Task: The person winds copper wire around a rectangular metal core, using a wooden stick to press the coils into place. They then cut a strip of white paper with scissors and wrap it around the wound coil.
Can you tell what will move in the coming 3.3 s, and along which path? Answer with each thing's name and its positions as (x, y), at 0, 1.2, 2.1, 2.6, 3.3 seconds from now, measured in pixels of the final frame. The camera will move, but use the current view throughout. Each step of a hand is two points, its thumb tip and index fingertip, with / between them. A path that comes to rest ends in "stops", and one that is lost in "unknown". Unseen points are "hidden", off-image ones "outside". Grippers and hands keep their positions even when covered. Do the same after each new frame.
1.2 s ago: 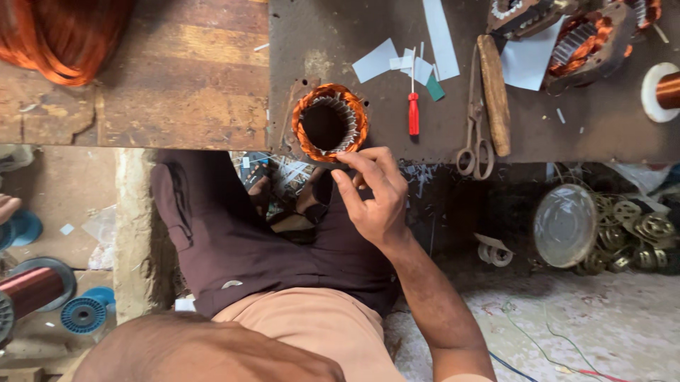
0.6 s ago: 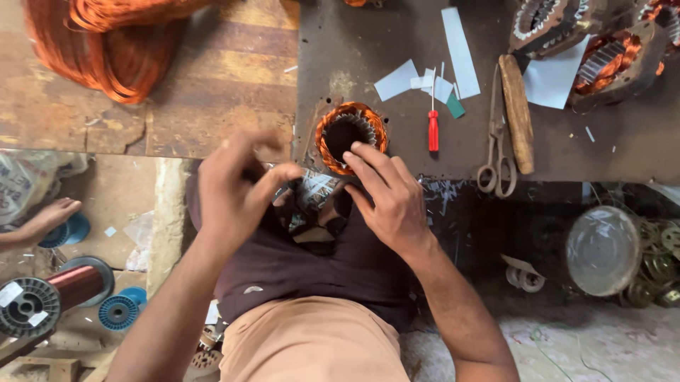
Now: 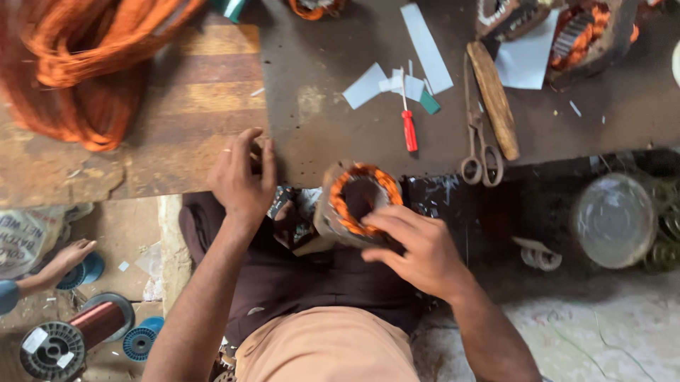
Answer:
copper-wound metal stator core: (360, 203) (429, 220) (451, 208) stops
left hand: (268, 142)/(258, 131) (202, 157)/(190, 155) (196, 133)/(179, 129) (202, 130)/(185, 131) (223, 109)/(206, 112)
right hand: (366, 256)/(372, 219) (410, 211)/(412, 216) (412, 198)/(403, 203) (410, 197)/(398, 198) (401, 198)/(385, 204)

